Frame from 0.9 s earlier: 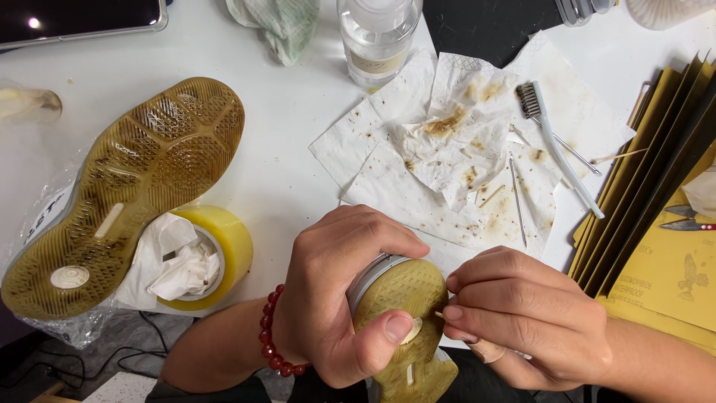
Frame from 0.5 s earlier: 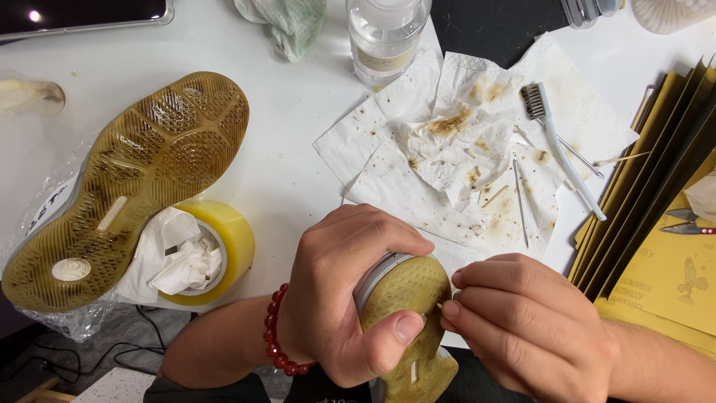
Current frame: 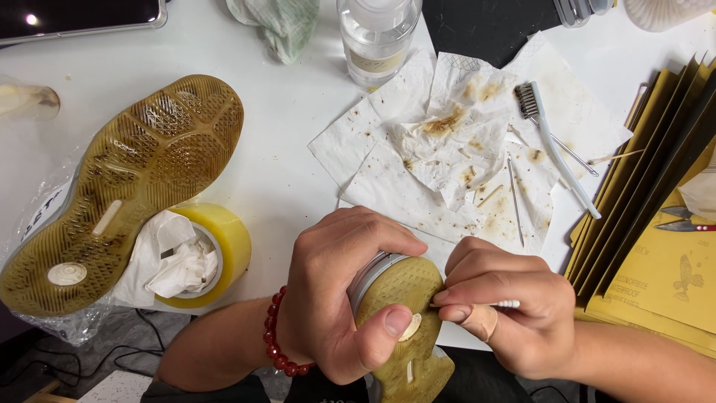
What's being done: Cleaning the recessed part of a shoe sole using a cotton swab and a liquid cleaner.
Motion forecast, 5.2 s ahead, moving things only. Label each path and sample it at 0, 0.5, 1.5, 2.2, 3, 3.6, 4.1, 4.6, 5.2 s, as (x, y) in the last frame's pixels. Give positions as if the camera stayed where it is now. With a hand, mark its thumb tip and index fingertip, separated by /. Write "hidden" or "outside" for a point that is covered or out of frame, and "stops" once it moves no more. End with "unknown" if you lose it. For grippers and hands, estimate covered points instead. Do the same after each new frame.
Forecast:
wooden cotton swab: (475, 305) (487, 297) (476, 314) (505, 331) (471, 334) (449, 340) (495, 335) (480, 331) (469, 299)
right hand: (449, 318)/(444, 306) (472, 304)/(460, 296) (453, 325)/(445, 305) (506, 308)/(502, 294) (460, 338)/(448, 306) (440, 319)/(446, 320) (469, 333)/(470, 311) (462, 332)/(455, 307) (457, 314)/(446, 307)

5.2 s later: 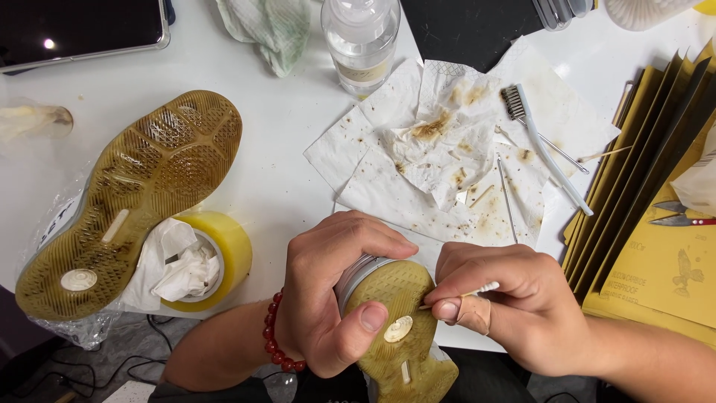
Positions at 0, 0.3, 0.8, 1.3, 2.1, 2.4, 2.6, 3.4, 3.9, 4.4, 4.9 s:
wooden cotton swab: (459, 297) (461, 284) (501, 295) (491, 320) (440, 327) (460, 311) (458, 295) (463, 282) (462, 309) (462, 317) (458, 325)
left hand: (378, 311)/(398, 253) (382, 301)/(401, 251) (367, 328)/(416, 263) (370, 316)/(410, 257) (382, 317)/(398, 249) (376, 307)/(393, 250) (374, 307)/(391, 250) (384, 304)/(400, 248) (381, 306)/(400, 252) (379, 300)/(398, 251) (375, 301)/(396, 249)
right hand: (447, 311)/(437, 305) (450, 301)/(446, 309) (481, 303)/(478, 296) (469, 326)/(463, 310) (445, 307)/(443, 310) (438, 311)/(438, 296) (444, 308)/(439, 301) (453, 299)/(447, 298) (449, 309)/(440, 291) (473, 330)/(468, 311) (443, 312)/(436, 293)

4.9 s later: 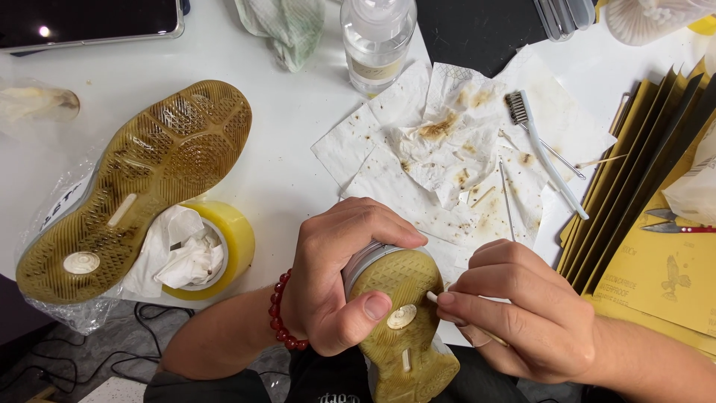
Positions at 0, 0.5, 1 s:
right hand: (451, 308)/(446, 288) (451, 324)/(443, 302) (446, 313)/(441, 292)

